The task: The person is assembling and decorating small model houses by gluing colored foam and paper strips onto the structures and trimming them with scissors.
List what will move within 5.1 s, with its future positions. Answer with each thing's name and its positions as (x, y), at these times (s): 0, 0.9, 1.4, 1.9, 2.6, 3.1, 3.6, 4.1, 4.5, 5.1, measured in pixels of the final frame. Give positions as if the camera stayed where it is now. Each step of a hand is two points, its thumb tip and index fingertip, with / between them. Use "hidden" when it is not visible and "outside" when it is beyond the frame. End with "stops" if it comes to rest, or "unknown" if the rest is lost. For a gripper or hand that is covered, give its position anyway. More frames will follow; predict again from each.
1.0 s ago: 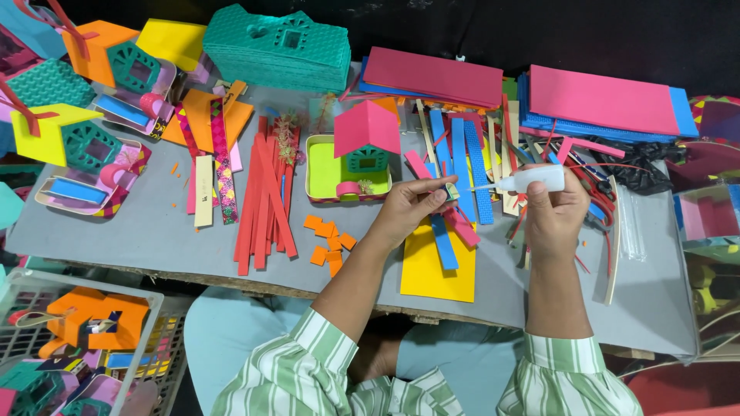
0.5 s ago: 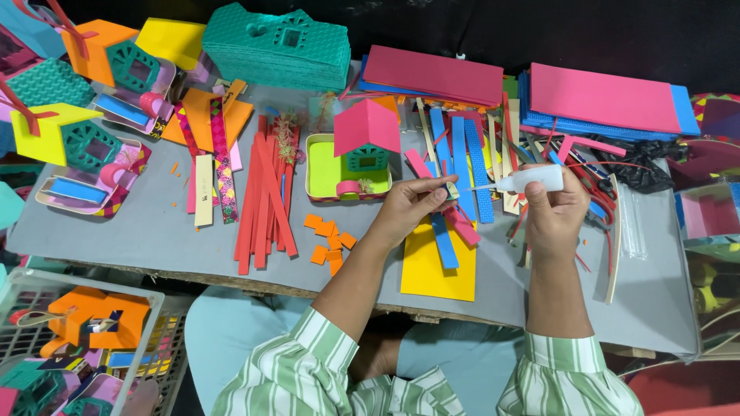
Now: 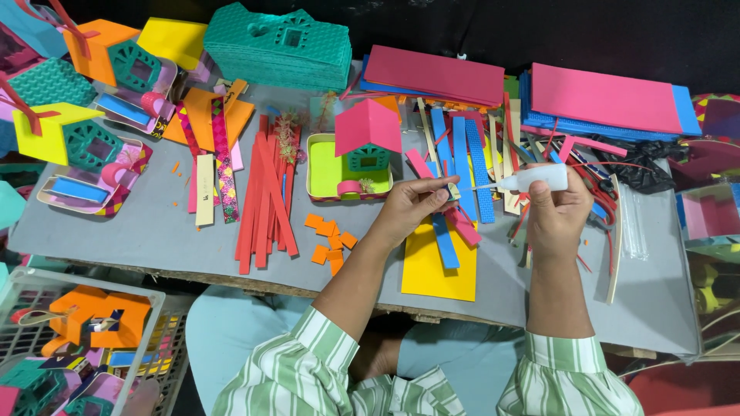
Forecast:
white glue bottle: (538, 178) (539, 178) (555, 177) (548, 180) (543, 183) (550, 181) (545, 184) (525, 163) (432, 128) (419, 125)
small green foam piece with cream rim: (452, 192) (454, 192) (457, 194) (459, 198) (462, 203) (462, 204) (461, 205) (423, 167) (404, 166) (407, 165)
left hand: (447, 191)/(454, 177) (449, 194)/(455, 178) (454, 203)/(457, 181) (458, 210)/(462, 185) (458, 212)/(464, 191) (458, 212)/(465, 191) (458, 214)/(466, 193) (429, 179)/(420, 153) (404, 172)/(402, 150) (409, 174)/(405, 150)
right hand: (539, 182)/(534, 166) (535, 181)/(531, 169) (560, 177)/(553, 167) (551, 182)/(541, 174) (545, 184)/(536, 174) (552, 183)/(543, 174) (544, 184)/(538, 175) (521, 168)/(539, 158) (431, 140)/(438, 119) (423, 140)/(432, 121)

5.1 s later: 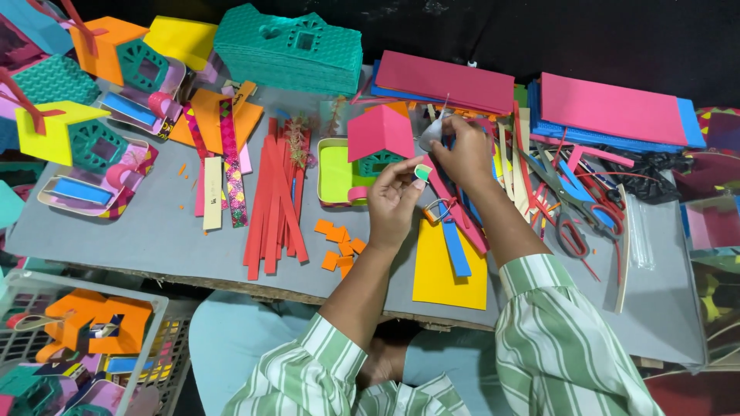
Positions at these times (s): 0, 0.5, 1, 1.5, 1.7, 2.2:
small green foam piece with cream rim: (422, 172) (429, 173) (432, 174) (436, 175) (448, 180) (451, 183)
thin red foam strip: (459, 185) (459, 185) (459, 185) (457, 198) (460, 193) (489, 173)
left hand: (424, 182)/(420, 157) (431, 183)/(427, 159) (432, 181)/(424, 167) (437, 184)/(429, 164) (448, 193)/(440, 162) (450, 196)/(446, 168)
right hand: (433, 145)/(442, 127) (492, 122)/(485, 103) (468, 160)/(463, 153) (462, 215)/(473, 218) (467, 209)/(473, 208) (488, 194)/(490, 170)

